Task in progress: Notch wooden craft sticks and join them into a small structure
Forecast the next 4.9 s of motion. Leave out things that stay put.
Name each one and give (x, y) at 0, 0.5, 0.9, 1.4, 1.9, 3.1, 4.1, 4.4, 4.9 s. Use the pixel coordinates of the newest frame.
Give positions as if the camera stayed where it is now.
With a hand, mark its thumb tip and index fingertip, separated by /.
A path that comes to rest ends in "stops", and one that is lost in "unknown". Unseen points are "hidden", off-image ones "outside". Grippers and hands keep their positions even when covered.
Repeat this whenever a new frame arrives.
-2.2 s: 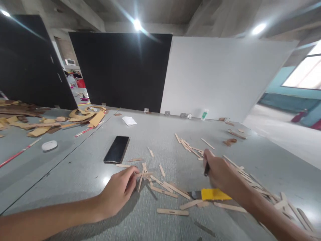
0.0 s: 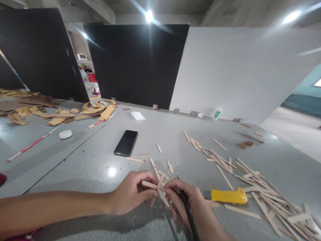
black pen: (189, 216) (184, 214) (195, 215) (187, 219) (187, 219) (189, 213) (185, 215) (184, 215) (182, 215)
cross of joined craft sticks: (159, 188) (159, 199) (163, 193) (158, 195) (159, 194) (159, 187) (161, 193) (160, 196) (160, 199)
left hand: (161, 194)/(158, 191) (162, 201)/(157, 200) (160, 209)/(159, 179) (159, 201)/(164, 191) (161, 206)/(165, 194) (152, 190)/(157, 193) (160, 201)/(161, 187) (162, 216)/(169, 186) (163, 221)/(170, 190)
right hand: (164, 187)/(164, 198) (171, 203)/(162, 196) (165, 188)/(169, 199) (161, 189)/(161, 206) (161, 186)/(164, 207) (173, 194)/(168, 188) (172, 194)/(168, 199) (172, 197)/(167, 202) (171, 199)/(164, 202)

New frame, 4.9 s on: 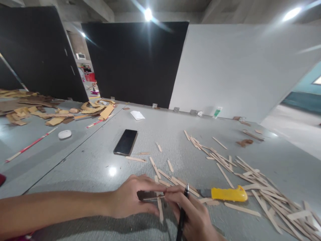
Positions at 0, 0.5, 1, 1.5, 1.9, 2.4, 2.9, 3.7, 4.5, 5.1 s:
black pen: (182, 214) (181, 215) (180, 215) (211, 165) (222, 170) (195, 198) (177, 209) (188, 201) (191, 207) (190, 198)
cross of joined craft sticks: (160, 198) (158, 198) (157, 201) (195, 152) (207, 153) stops
notched craft stick: hidden hidden hidden (168, 181) (168, 181) (168, 181) (168, 181) (165, 180) (173, 176) (175, 178)
notched craft stick: hidden hidden hidden (172, 190) (172, 190) (172, 190) (172, 190) (156, 187) (160, 181) (164, 194)
notched craft stick: hidden hidden hidden (182, 205) (182, 205) (171, 208) (166, 198) (159, 201) stops
plain craft stick: hidden hidden hidden hidden hidden hidden (161, 217) (168, 216) stops
left hand: (163, 220)/(170, 189) (163, 217)/(165, 194) (163, 224)/(163, 202) (159, 203)/(161, 163) (160, 232)/(173, 203) (157, 205)/(166, 205) (156, 200)/(160, 203) (148, 192)/(154, 193) (154, 189)/(156, 189) (158, 205)/(155, 202)
right hand: (171, 198)/(164, 201) (168, 199)/(163, 202) (167, 199)/(164, 201) (202, 153)/(203, 158) (208, 159)/(207, 162) (197, 188)/(193, 194) (184, 223)/(171, 221) (185, 187)/(177, 193) (180, 190)/(183, 202) (187, 188)/(183, 192)

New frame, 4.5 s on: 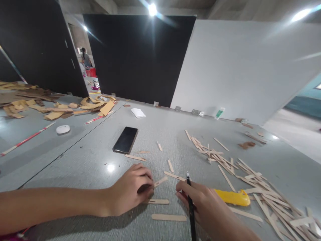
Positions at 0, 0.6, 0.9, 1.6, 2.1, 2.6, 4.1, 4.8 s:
black pen: (191, 209) (190, 199) (191, 199) (188, 213) (199, 215) (201, 232) (200, 233) (200, 237)
notched craft stick: (174, 176) (175, 178) (174, 179) (165, 189) (171, 201) stops
notched craft stick: (160, 181) (164, 195) (165, 196) (166, 201) (169, 206) (169, 212) (171, 215) (173, 216)
notched craft stick: (158, 202) (161, 201) (156, 212) hidden hidden hidden hidden hidden
left hand: (153, 189)/(156, 189) (157, 206)/(154, 202) (149, 204)/(149, 206) (158, 237)/(158, 222) (158, 220)/(160, 222) (151, 217)/(158, 217) (153, 229)/(164, 231) (154, 232)/(167, 225)
right hand: (180, 191)/(183, 203) (187, 188)/(184, 193) (188, 185)/(184, 191) (174, 194)/(176, 203) (181, 205)/(179, 199) (182, 226)/(181, 223) (180, 223)/(183, 226) (178, 222)/(182, 225)

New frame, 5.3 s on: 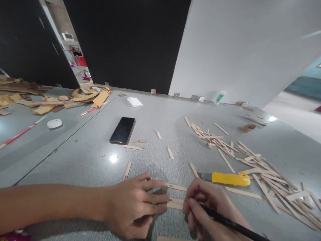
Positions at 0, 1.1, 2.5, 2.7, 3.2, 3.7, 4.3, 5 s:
black pen: (228, 222) (210, 212) (210, 213) stops
left hand: (152, 220)/(168, 211) (151, 217)/(166, 213) (150, 217)/(166, 214) (150, 218)/(168, 213) (149, 213)/(169, 215) (149, 213)/(167, 214) (149, 214)/(167, 214) (150, 216)/(168, 214)
right hand: (184, 193)/(186, 204) (168, 191)/(183, 214) (169, 193)/(183, 213) (170, 193)/(184, 215) (170, 194)/(184, 214) stops

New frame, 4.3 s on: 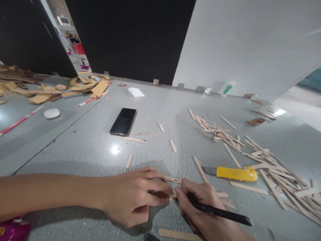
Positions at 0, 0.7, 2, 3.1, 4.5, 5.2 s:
black pen: (216, 212) (215, 212) (215, 209) (215, 207) (219, 205) (212, 205)

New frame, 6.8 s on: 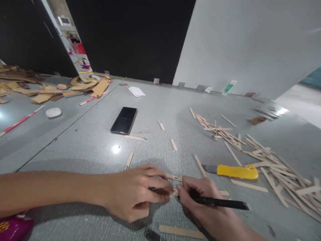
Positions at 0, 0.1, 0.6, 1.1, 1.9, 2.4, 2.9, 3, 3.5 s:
black pen: (215, 202) (215, 202) (217, 203) (216, 201) (230, 202) (232, 188) (226, 149) (226, 149) hidden
yellow utility knife: (233, 171) (233, 171) (233, 171) (233, 171) (233, 171) (233, 171) (234, 172) (233, 173) (239, 162)
notched craft stick: (175, 177) (175, 177) (175, 177) (175, 177) (175, 177) (175, 169) stops
notched craft stick: (175, 191) (175, 191) (175, 191) (176, 191) (180, 193) (180, 186) (177, 185) stops
plain craft stick: (174, 195) (174, 195) (175, 195) (175, 195) (180, 199) (179, 196) (170, 193) stops
left hand: (151, 202)/(172, 207) (150, 202)/(173, 208) (150, 202)/(173, 208) (150, 202)/(173, 208) (149, 199)/(176, 211) (149, 196)/(174, 206) (158, 191)/(159, 196) (160, 190)/(161, 194) (160, 187)/(165, 191)
right hand: (176, 184)/(194, 202) (176, 184)/(195, 202) (174, 186)/(192, 207) (175, 184)/(189, 207) (187, 172)/(196, 195) (206, 162)/(201, 166) (240, 166)/(239, 164) (241, 173)/(246, 167) (231, 146)/(221, 165)

